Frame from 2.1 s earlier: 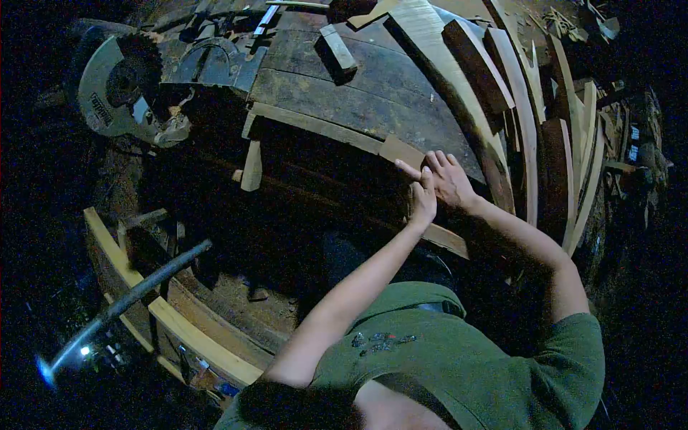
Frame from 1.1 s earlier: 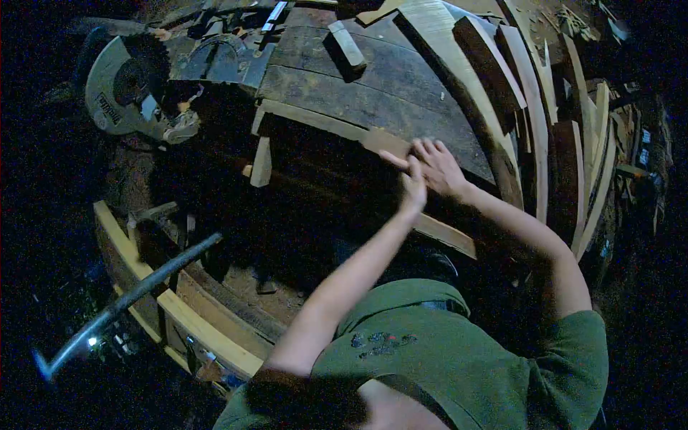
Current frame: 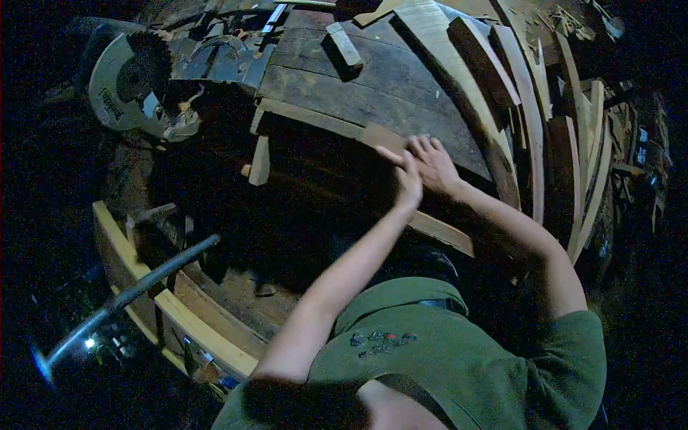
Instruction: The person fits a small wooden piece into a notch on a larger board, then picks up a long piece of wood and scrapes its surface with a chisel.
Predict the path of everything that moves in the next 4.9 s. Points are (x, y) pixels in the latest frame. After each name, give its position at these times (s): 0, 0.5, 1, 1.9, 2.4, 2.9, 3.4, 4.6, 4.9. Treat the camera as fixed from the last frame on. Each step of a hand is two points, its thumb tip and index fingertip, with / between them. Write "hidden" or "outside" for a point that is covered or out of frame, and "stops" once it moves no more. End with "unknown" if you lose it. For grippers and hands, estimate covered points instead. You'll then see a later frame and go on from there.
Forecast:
brown sanding block: (391, 144) (315, 120) (307, 114) (256, 100) (408, 155) (259, 106) (403, 146) (466, 140) (466, 140)
narrow wooden slat: (337, 125) (337, 125) (337, 125) (337, 125) (337, 125) (337, 125) (337, 125) (339, 147) (345, 137)
left hand: (405, 150)/(408, 151) (328, 126)/(320, 132) (317, 119)/(327, 128) (264, 101)/(275, 111) (423, 165)/(419, 171) (267, 106)/(280, 115) (420, 157)/(409, 162) (369, 158)/(352, 155) (379, 151)/(357, 146)
right hand: (415, 167)/(409, 150) (345, 143)/(335, 130) (333, 133)/(322, 120) (281, 117)/(278, 109) (428, 176)/(415, 162) (285, 124)/(274, 115) (424, 171)/(406, 153) (424, 191)/(425, 168) (432, 177)/(420, 159)

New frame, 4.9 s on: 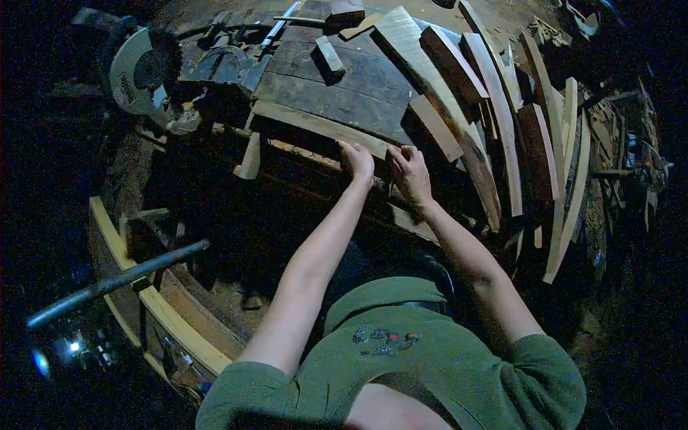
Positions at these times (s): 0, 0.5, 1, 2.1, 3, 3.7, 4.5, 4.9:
brown sanding block: (434, 128) (434, 128) (386, 142) (267, 106) (280, 114) (378, 149) (287, 112) (373, 146)
narrow wooden slat: (325, 127) (329, 126) (321, 111) stops
left hand: (357, 144)/(338, 141) (362, 135)/(341, 136) (381, 153)/(367, 155) (262, 113)/(270, 116) (294, 127)/(303, 133) (383, 168)/(379, 173) (287, 124)/(292, 126) (377, 165)/(370, 168)
right hand: (405, 166)/(393, 147) (409, 154)/(401, 132) (414, 163)/(397, 137) (272, 122)/(260, 103) (290, 129)/(274, 110) (396, 162)/(372, 142) (298, 126)/(280, 109) (386, 158)/(363, 136)

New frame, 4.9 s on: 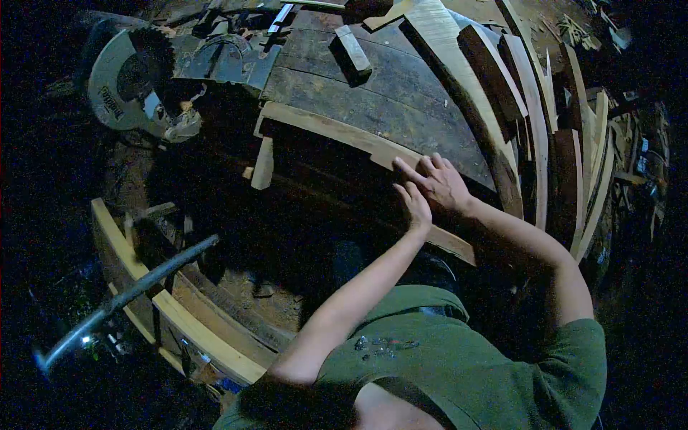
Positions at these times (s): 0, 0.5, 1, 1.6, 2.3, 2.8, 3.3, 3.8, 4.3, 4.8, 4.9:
brown sanding block: (403, 162) (279, 112) (379, 154) (302, 120) (412, 157) (329, 129) (290, 116) (438, 152) (453, 153) stops
narrow wooden slat: (345, 132) (345, 132) (345, 132) (345, 132) (345, 132) (345, 132) (345, 132) (364, 146) (356, 152) (358, 138) (359, 137)
left hand: (406, 181)/(396, 180) (296, 125)/(300, 129) (381, 175)/(374, 165) (321, 136)/(321, 136) (410, 173)/(402, 166) (348, 150)/(346, 149) (288, 127)/(295, 125) (390, 153)/(386, 163) (381, 142)/(378, 148) (395, 134)/(386, 145) (395, 133)/(384, 145)
right hand: (419, 182)/(397, 159) (288, 128)/(270, 107) (398, 176)/(376, 155) (316, 136)/(295, 116) (432, 177)/(414, 153) (346, 143)/(323, 123) (298, 134)/(281, 112) (450, 176)/(442, 148) (461, 176)/(454, 150) stops

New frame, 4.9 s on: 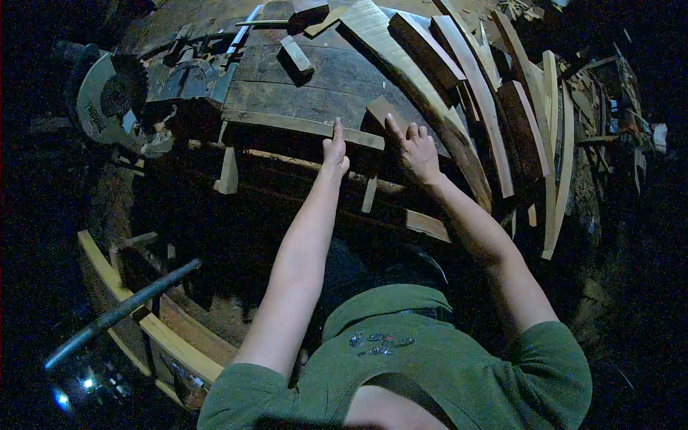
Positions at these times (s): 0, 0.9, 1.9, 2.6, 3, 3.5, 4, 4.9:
brown sanding block: (391, 120) (297, 130) (358, 146) (250, 117) (363, 140) (268, 121) (251, 115) (251, 118)
narrow wooden slat: (305, 126) (224, 98) stops
left hand: (339, 118)/(335, 135) (282, 129)/(290, 127) (370, 147)/(361, 147) (258, 112)/(255, 119) (376, 138)/(350, 138) (275, 114)/(283, 120) (264, 109)/(246, 118) (256, 110)/(266, 120)
right hand: (409, 144)/(393, 116) (319, 142)/(298, 134) (381, 161)/(374, 151) (265, 126)/(255, 117) (384, 153)/(380, 143) (290, 127)/(284, 118) (270, 126)/(260, 116) (270, 127)/(261, 118)

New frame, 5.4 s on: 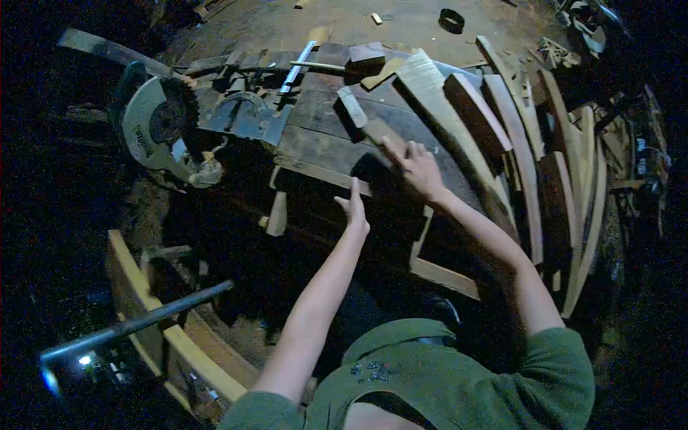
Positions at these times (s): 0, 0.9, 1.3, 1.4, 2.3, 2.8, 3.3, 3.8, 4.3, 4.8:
brown sanding block: (389, 141) (448, 162) stops
narrow wooden slat: (329, 176) (373, 229) (370, 203) (352, 192) (316, 176) (312, 153) (307, 143) (320, 132) stops
thin wooden stick: (319, 66) (319, 66) (319, 66) (319, 66) (319, 66) (319, 66) (319, 66) (319, 66) (322, 62) (290, 69)
left hand: (355, 179)/(334, 198) (357, 228)/(392, 224) (382, 208)/(370, 211) (379, 198)/(369, 205) (326, 184)/(340, 194) (322, 160)/(330, 166) (313, 162)/(296, 137) (318, 153)/(305, 127) (322, 68)/(321, 51) (268, 85)/(270, 75)
right hand: (405, 169)/(388, 142) (413, 282)/(403, 269) (397, 261)/(409, 236) (387, 258)/(400, 231) (340, 241)/(351, 228) (311, 230)/(337, 206) (344, 239)/(358, 223) (399, 305)/(408, 299) (385, 351)/(396, 349) (382, 344)/(392, 342)

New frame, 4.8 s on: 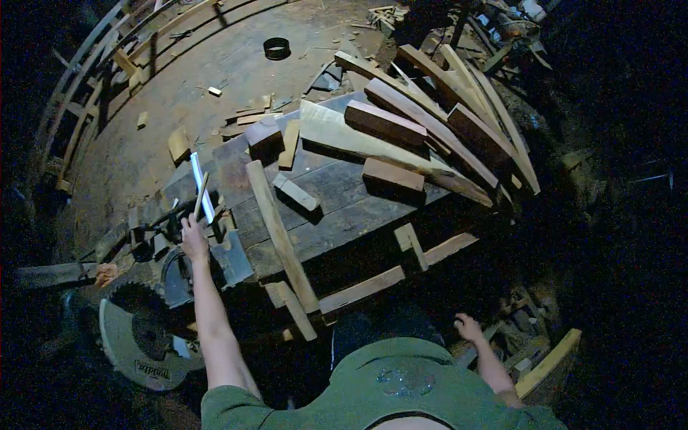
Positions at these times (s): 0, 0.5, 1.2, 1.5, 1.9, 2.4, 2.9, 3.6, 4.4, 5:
brown sanding block: (393, 176) (393, 176) (393, 176) (393, 176) (393, 176) (393, 176) (393, 176) (393, 176) (393, 176) (438, 162)
narrow wooden slat: (279, 236) (274, 229) (247, 222) stops
thin wooden stick: (201, 197) (185, 223) stops
wide tapered pale plank with dark edge: (390, 152) (390, 152) (390, 152) (390, 152) (386, 153) (394, 162) (384, 162) (392, 177) (360, 217) (362, 233)
left hand: (199, 226)/(193, 216) (293, 240)/(277, 221) (267, 216)/(254, 199) (323, 265)/(323, 249) (379, 267)/(376, 257) (429, 203)/(407, 198) (405, 189)/(375, 189) (426, 183)/(425, 174) (415, 238)/(412, 240) (425, 242)/(412, 251)
right hand: (455, 323)/(458, 316) (442, 299)/(443, 288) (454, 318)/(455, 309) (465, 291)/(466, 281) (473, 206)/(478, 180) (487, 200)/(484, 182) (480, 216)/(475, 201) (508, 239)/(502, 233) (444, 215)/(437, 198) (448, 174)/(446, 161)

